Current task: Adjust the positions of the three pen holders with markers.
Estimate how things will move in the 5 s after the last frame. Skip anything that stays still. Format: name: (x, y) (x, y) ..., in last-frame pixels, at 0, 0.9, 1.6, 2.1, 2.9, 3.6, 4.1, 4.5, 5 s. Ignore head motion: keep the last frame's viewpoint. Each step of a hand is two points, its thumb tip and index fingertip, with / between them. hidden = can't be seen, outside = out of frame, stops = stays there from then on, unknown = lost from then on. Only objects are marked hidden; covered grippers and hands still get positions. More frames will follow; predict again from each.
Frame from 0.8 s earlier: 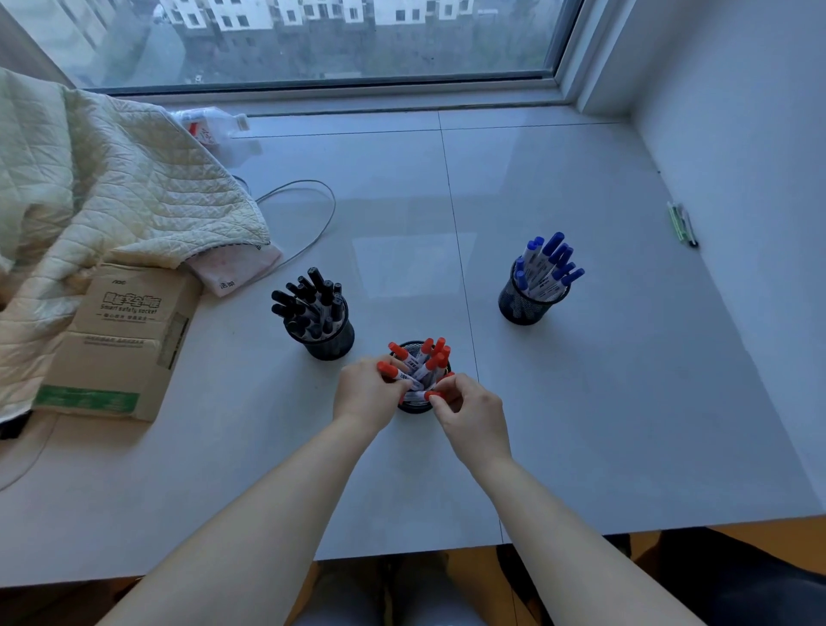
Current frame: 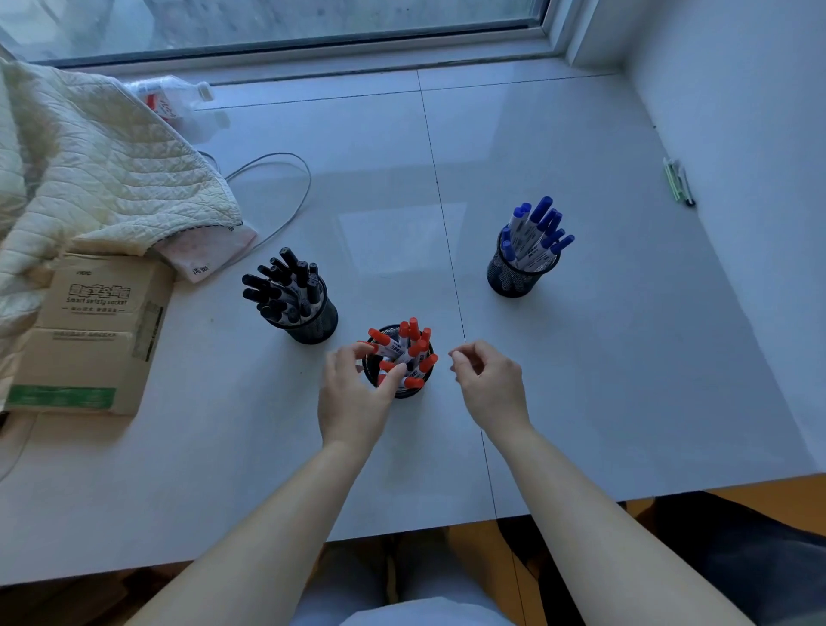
black mesh pen holder with red markers: (399, 363) (391, 317) (385, 291) (391, 295) stops
black mesh pen holder with blue markers: (520, 261) (523, 257) (482, 312) (447, 372) (427, 392) stops
white marker with blue cap: hidden hidden hidden hidden hidden (412, 357) (360, 344) (353, 331) (339, 329)
white marker with blue cap: hidden hidden hidden hidden hidden (434, 354) (473, 289) (535, 305) (438, 368)
left hand: (401, 364)/(374, 348) (411, 334)/(389, 312) (388, 317)/(376, 292) (374, 350)/(368, 332) (405, 371)/(398, 358) (411, 360)/(399, 364) (333, 323)/(345, 336) (336, 352)/(349, 347) (348, 359)/(358, 350)
right hand: (457, 353)/(450, 362) (536, 264)/(530, 279) (505, 326)/(492, 325) (469, 387)/(459, 378) (434, 345)/(424, 324) (429, 346)/(429, 338) (521, 288)/(515, 292) (487, 330)/(495, 320) (436, 365)/(436, 357)

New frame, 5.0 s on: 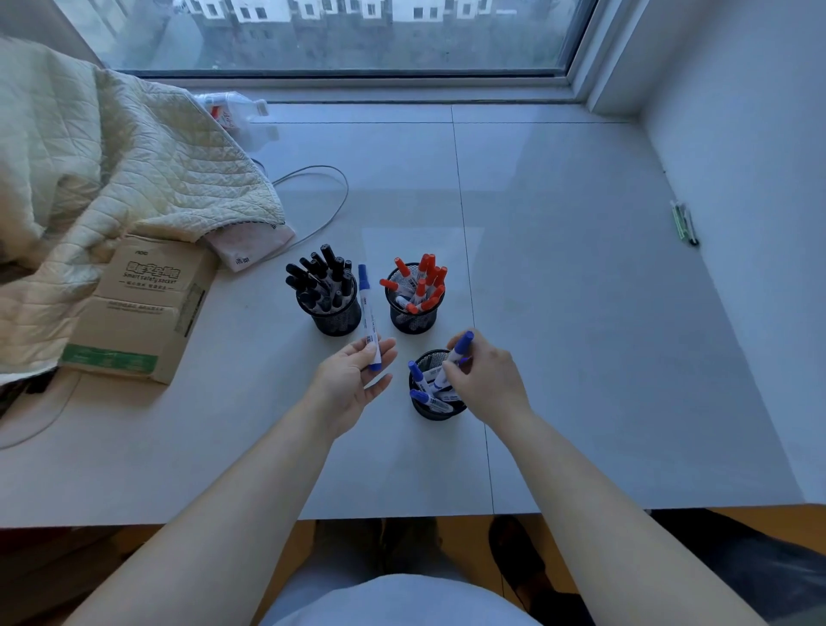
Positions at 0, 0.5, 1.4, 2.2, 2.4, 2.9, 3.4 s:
black mesh pen holder with blue markers: (438, 386) (438, 386) (447, 384) (444, 378) (458, 365) (495, 328) (500, 308)
white marker with blue cap: (369, 318) (353, 336) (428, 382) hidden hidden hidden hidden
left hand: (374, 345)/(384, 338) (369, 339)/(382, 343) (429, 379)/(428, 374) (424, 368)/(429, 371) (399, 357)/(392, 349) (440, 408)/(421, 354) (447, 408)/(424, 351)
right hand: (452, 358)/(452, 351) (444, 350)/(447, 346) (451, 419)/(472, 371) (419, 402)/(454, 361) (439, 391)/(477, 348) (476, 343)/(507, 312) (478, 320)/(513, 290)

